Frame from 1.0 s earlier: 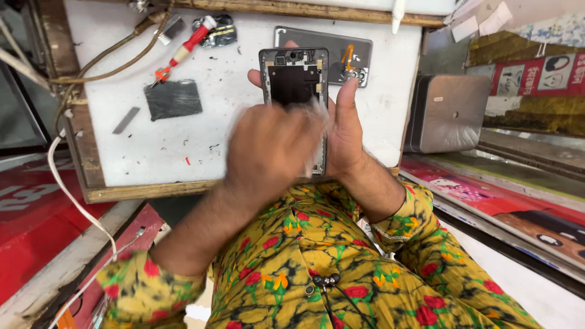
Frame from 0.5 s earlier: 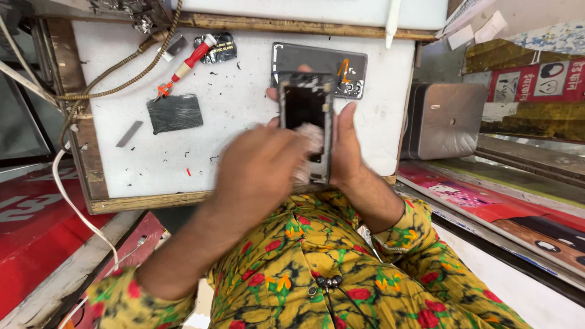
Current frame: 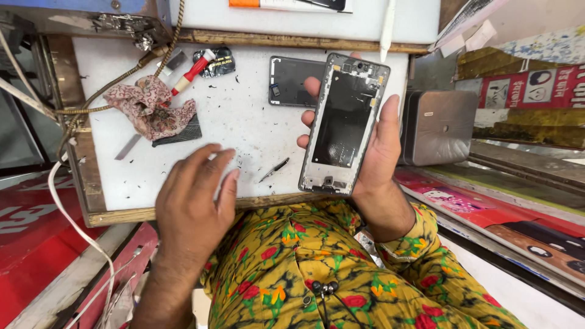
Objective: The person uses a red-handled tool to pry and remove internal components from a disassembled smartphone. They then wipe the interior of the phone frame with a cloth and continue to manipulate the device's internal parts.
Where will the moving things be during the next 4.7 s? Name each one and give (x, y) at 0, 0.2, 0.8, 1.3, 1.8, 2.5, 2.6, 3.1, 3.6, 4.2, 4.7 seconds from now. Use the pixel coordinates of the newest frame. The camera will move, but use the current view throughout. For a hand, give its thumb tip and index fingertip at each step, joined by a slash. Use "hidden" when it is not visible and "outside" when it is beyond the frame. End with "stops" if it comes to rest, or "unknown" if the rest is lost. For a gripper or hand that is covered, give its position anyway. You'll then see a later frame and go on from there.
disassembled smartphone frame: (344, 124) (363, 125) (370, 108) (375, 110) (380, 114) (373, 128) (370, 125) (380, 128) (380, 129) (374, 128) (378, 134)
left hand: (231, 173)/(226, 149) (247, 180)/(245, 159) (303, 232)/(280, 175) (315, 233)/(299, 182) (297, 216)/(277, 175) (265, 173)/(260, 147) (272, 179)/(275, 164) (296, 189)/(296, 176) (295, 191)/(296, 178) (294, 189)/(294, 179) (290, 183)/(293, 175)
right hand: (403, 94)/(353, 60) (428, 92)/(375, 54) (450, 75)/(397, 26) (454, 88)/(385, 43) (455, 97)/(389, 56) (442, 107)/(373, 71) (441, 106)/(371, 75) (449, 126)/(397, 84) (445, 125)/(381, 86) (438, 123)/(372, 87) (441, 130)/(399, 86)

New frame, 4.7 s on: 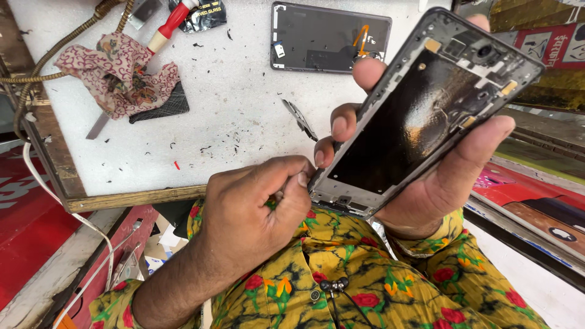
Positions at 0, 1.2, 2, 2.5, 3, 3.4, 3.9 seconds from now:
disassembled smartphone frame: (419, 119) (412, 112) (408, 106) (413, 99) (408, 107) (412, 97) (429, 113)
left hand: (300, 178)/(303, 168) (301, 182)/(302, 170) (297, 181)/(299, 165) (283, 179)/(284, 172) (290, 180)/(289, 168) (281, 192)/(267, 198) (299, 198)/(292, 187)
right hand: (516, 119)/(458, 50) (498, 119)/(446, 53) (493, 115)/(408, 56) (501, 107)/(420, 50) (498, 119)/(407, 65) (496, 95)/(414, 51) (515, 122)/(447, 61)

